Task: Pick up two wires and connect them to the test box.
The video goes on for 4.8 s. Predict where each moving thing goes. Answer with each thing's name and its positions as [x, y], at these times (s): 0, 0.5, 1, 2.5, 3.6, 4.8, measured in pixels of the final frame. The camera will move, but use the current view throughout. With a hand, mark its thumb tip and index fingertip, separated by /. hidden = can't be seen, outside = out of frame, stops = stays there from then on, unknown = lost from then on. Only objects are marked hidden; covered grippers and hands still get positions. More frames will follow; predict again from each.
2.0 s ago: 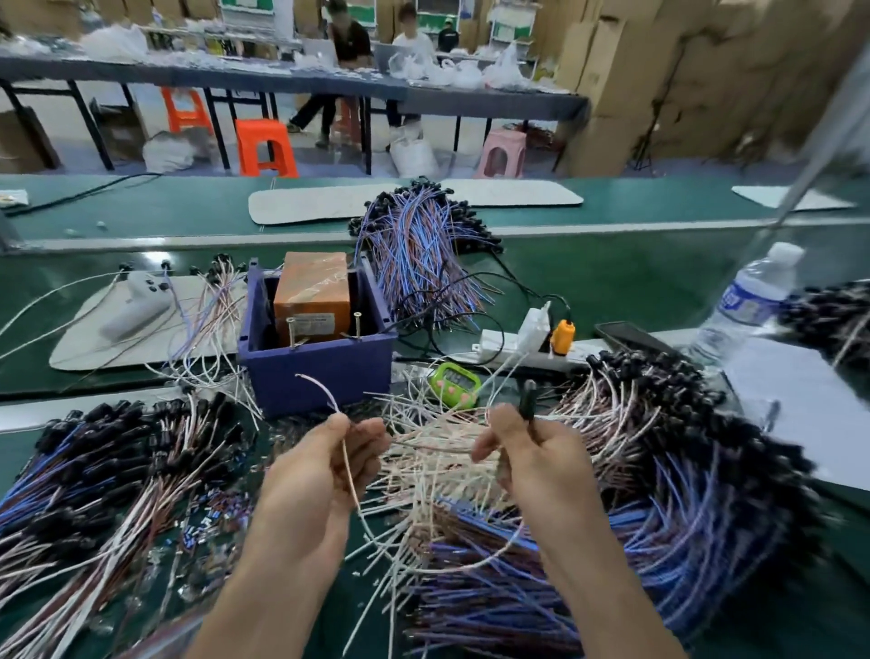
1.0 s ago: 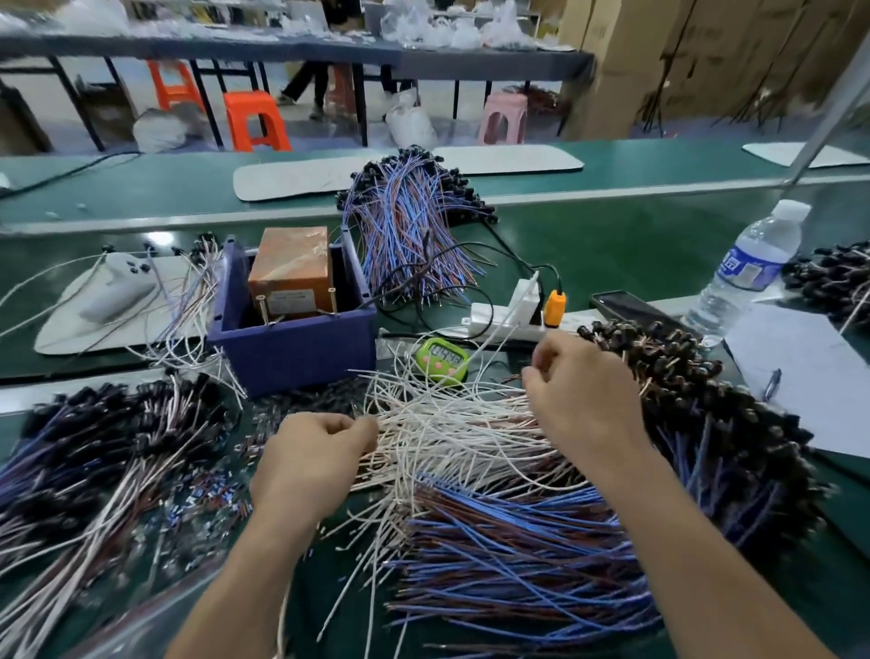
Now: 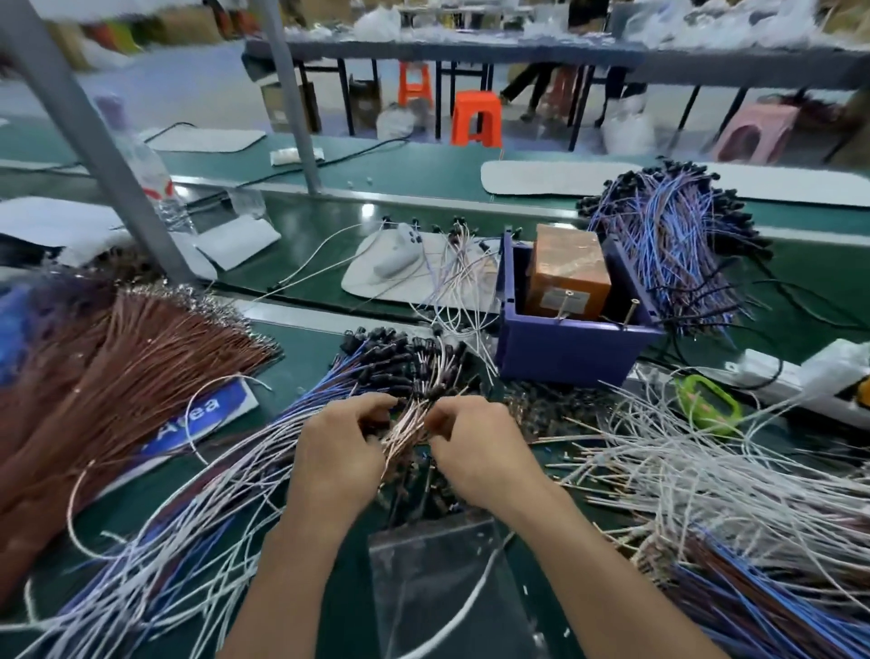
blue and brown wire pair with black lamp socket: hidden hidden hidden [326, 417] [332, 367] [508, 427]
left hand: [361, 443]/[395, 397] [335, 426]/[328, 381] [353, 425]/[339, 380] [320, 422]/[330, 413] [335, 362]/[339, 360] [398, 416]/[403, 411]
right hand: [436, 433]/[426, 436] [429, 407]/[437, 433] [374, 400]/[350, 386] [379, 388]/[352, 398] [400, 387]/[386, 394] [678, 356]/[651, 360]

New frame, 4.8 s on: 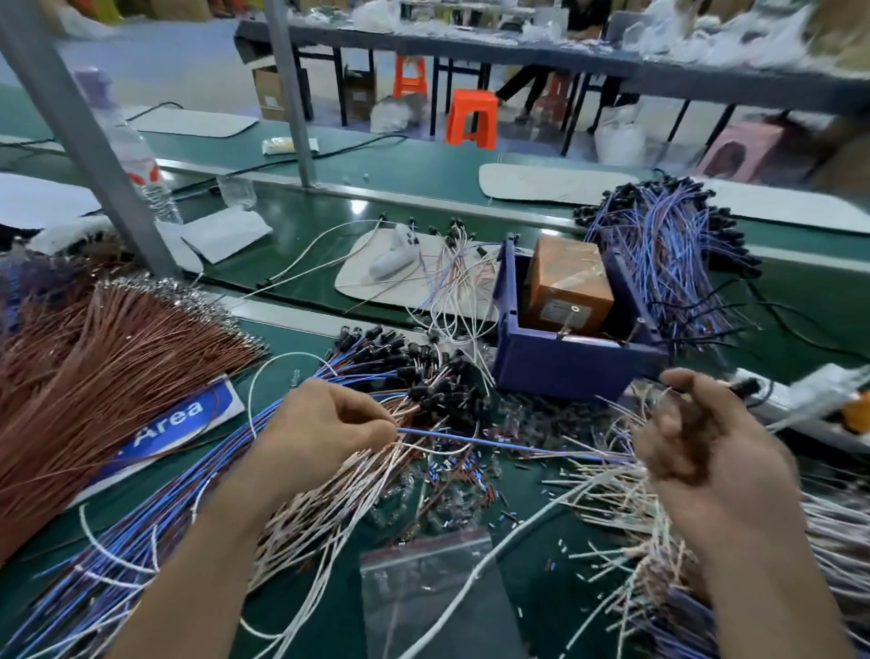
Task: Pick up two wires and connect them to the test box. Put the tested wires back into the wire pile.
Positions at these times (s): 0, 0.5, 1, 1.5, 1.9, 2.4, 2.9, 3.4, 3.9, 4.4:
blue and brown wire pair with black lamp socket: [510, 446] [605, 515] [649, 555] [671, 551] [636, 534] [589, 497] [589, 491] [589, 484] [594, 494] [661, 531]
left hand: [394, 430]/[401, 426] [528, 453]/[529, 450] [574, 458]/[586, 442] [556, 390]/[556, 396] [606, 417]/[620, 424] [546, 358]/[566, 371] [553, 356]/[567, 368] [558, 357]/[572, 370] [556, 358]/[572, 372] [707, 433]/[706, 458]
right hand: [684, 380]/[658, 383] [552, 463]/[550, 480] [610, 451]/[611, 465] [634, 448]/[634, 466] [621, 428]/[616, 441] [658, 393]/[648, 403] [660, 392]/[645, 407] [647, 382]/[643, 400] [650, 394]/[658, 414] [716, 475]/[717, 488]

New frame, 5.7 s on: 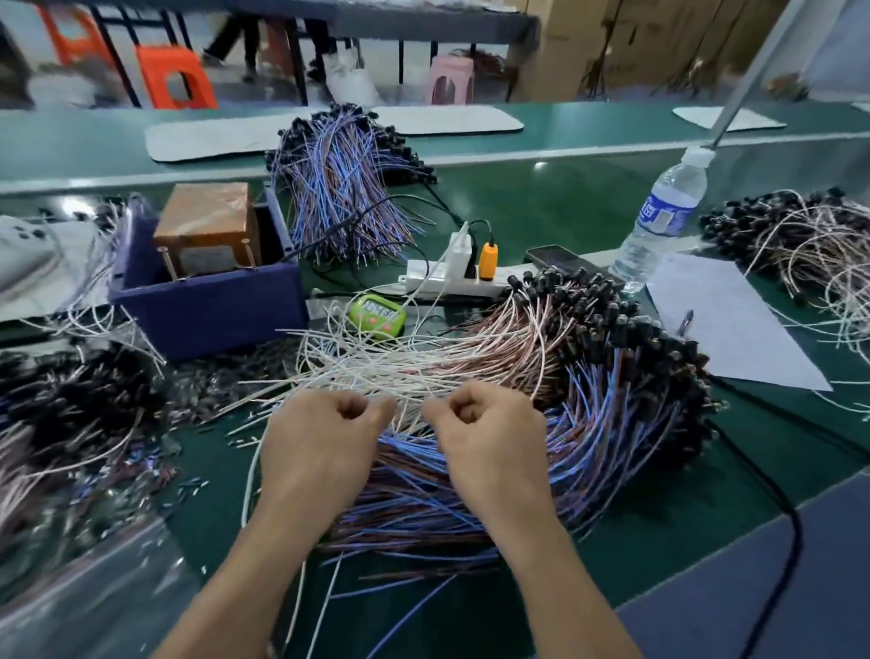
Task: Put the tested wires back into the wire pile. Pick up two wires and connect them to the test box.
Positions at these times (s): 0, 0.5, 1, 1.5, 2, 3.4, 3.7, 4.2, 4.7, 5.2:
blue and brown wire pair with black lamp socket: hidden hidden hidden outside [5, 373] [258, 528] [279, 528] [266, 543] [250, 557] [231, 557]
left hand: [390, 394]/[386, 430] [137, 389]/[143, 414] outside [9, 419]/[4, 412] [10, 346]/[20, 327] [205, 419]/[191, 418] [102, 390]/[95, 387] [201, 405]/[191, 399] [165, 396]/[170, 403] [204, 412]/[221, 407]
right hand: [422, 398]/[439, 431] [166, 404]/[154, 412] [49, 457]/[3, 470] [59, 464]/[2, 468] [25, 377]/[28, 344] [217, 437]/[209, 449] [228, 425]/[227, 428] [210, 434]/[213, 448] [193, 441]/[204, 451] [201, 417]/[198, 438]

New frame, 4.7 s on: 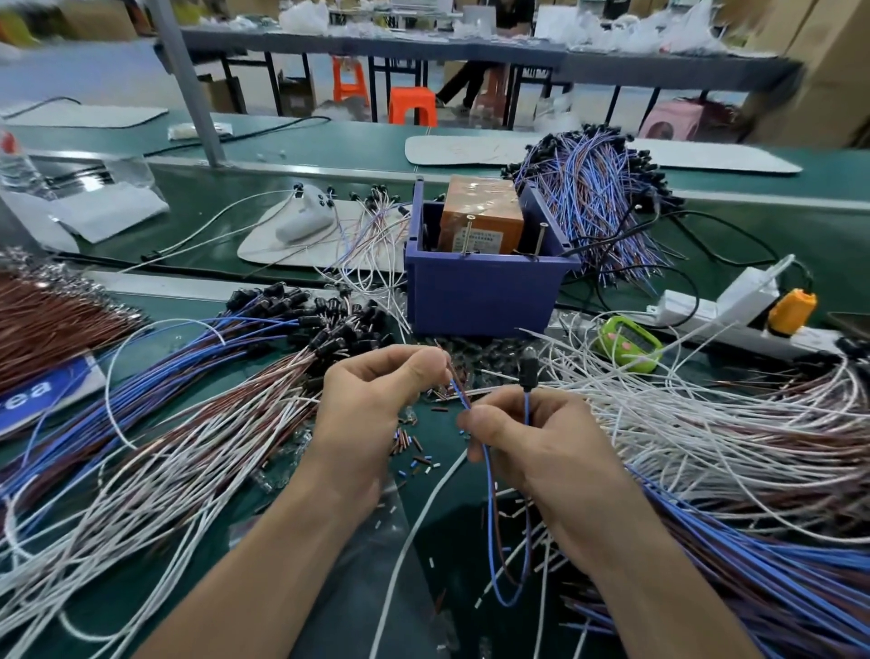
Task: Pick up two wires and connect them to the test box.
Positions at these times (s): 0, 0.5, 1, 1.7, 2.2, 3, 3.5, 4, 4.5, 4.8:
blue and brown wire pair with black lamp socket: [500, 577] [474, 566] [462, 430] [487, 404] [489, 398] [492, 400] [493, 400] [486, 409] [551, 479] [792, 574]
left hand: [448, 360]/[447, 369] [477, 389]/[483, 390] [421, 282]/[436, 287] [457, 278]/[447, 281] [439, 280]/[441, 268] [448, 280]/[458, 283] [451, 278]/[460, 270] [458, 284]/[465, 296] [562, 312]/[587, 327] [600, 394]/[597, 417]
right hand: [461, 416]/[463, 431] [469, 394]/[465, 415] [519, 294]/[514, 303] [550, 293]/[535, 299] [547, 294]/[532, 312] [548, 292]/[535, 301] [533, 294]/[521, 310] [509, 300]/[500, 320] [596, 347]/[572, 364] outside

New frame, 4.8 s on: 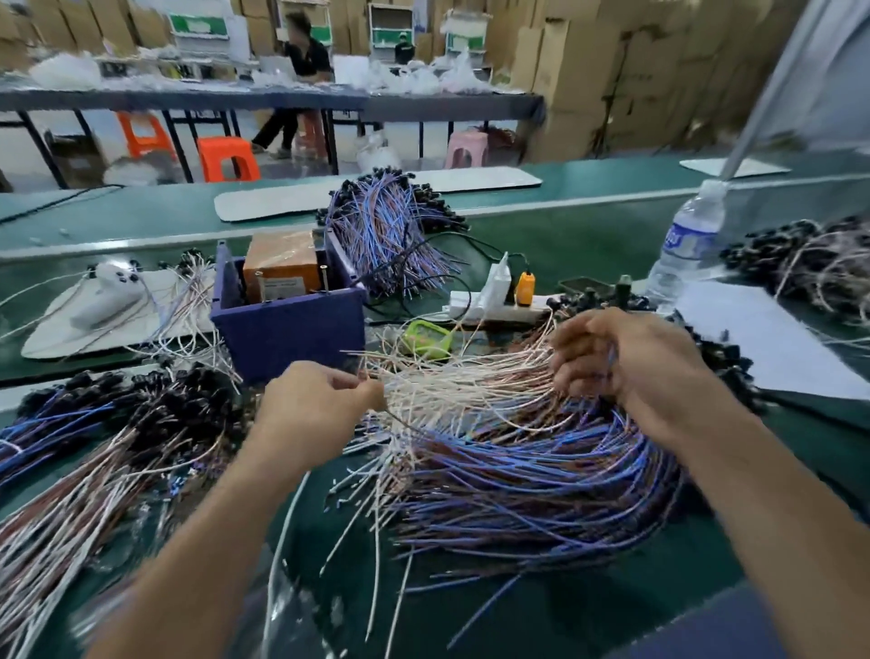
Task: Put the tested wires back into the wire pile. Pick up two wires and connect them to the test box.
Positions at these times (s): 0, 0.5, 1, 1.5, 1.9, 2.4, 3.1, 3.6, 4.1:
blue and brown wire pair with black lamp socket: [510, 455] [598, 473] hidden hidden hidden hidden hidden hidden hidden
white and brown wire pair with black lamp socket: hidden hidden hidden hidden hidden [117, 430] [108, 395] [242, 397] [272, 435]
left hand: [385, 382]/[384, 399] [429, 405]/[427, 411] [441, 420]/[450, 421] [83, 419]/[102, 406] [74, 446]/[90, 429] [71, 445]/[94, 420] [115, 404]/[107, 382] [206, 423]/[189, 394] [226, 440]/[223, 423]
right hand: [582, 328]/[551, 349] [637, 351]/[686, 370] [472, 426]/[467, 423] [243, 428]/[216, 424] [147, 463]/[134, 456] [145, 415]/[120, 411] [143, 365]/[120, 362] [337, 325]/[301, 367] [333, 345]/[306, 384]

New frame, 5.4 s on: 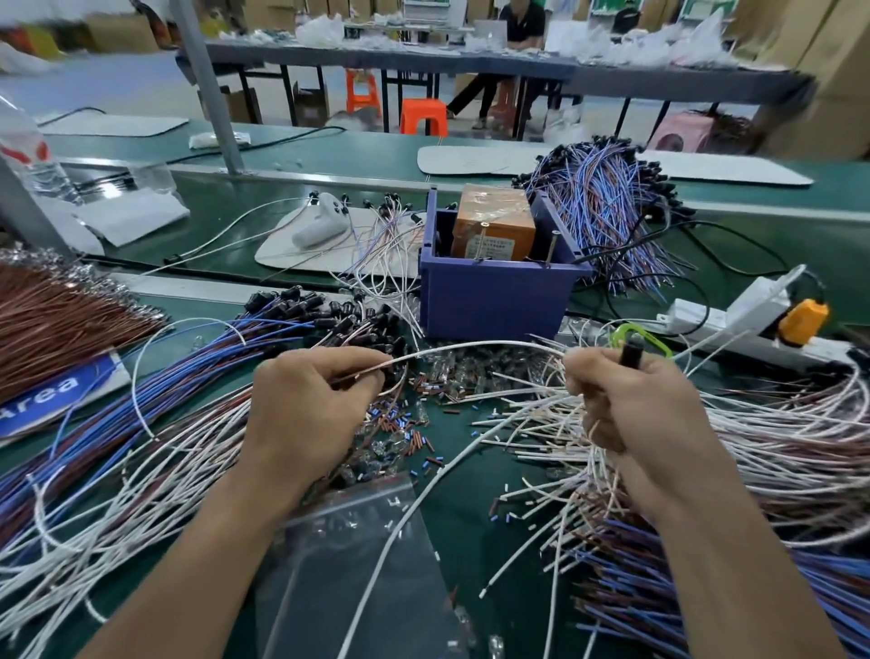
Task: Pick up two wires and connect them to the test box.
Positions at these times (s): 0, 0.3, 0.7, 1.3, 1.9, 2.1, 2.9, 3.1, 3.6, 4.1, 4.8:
white and brown wire pair with black lamp socket: [476, 345] [482, 355] [466, 349] [459, 343] [454, 532] [447, 532] [451, 522] [448, 526] [452, 522] [487, 453] [489, 452]
left hand: [383, 372]/[398, 357] [400, 369]/[400, 358] [314, 332]/[327, 319] [375, 317]/[394, 311] [441, 362]/[455, 378] [456, 366]/[469, 363] [414, 354]/[428, 358] [420, 358]/[433, 361] [424, 343]/[428, 342] [442, 285]/[463, 304] [464, 285]/[479, 298]
right hand: [558, 355]/[567, 385] [562, 356]/[573, 365] [550, 363]/[565, 368] [511, 372]/[519, 367] [511, 362]/[487, 379] [476, 375]/[458, 408] [546, 342]/[510, 368] [499, 368]/[477, 381] [474, 378]/[473, 377] [555, 309]/[554, 316] [560, 313]/[568, 321]

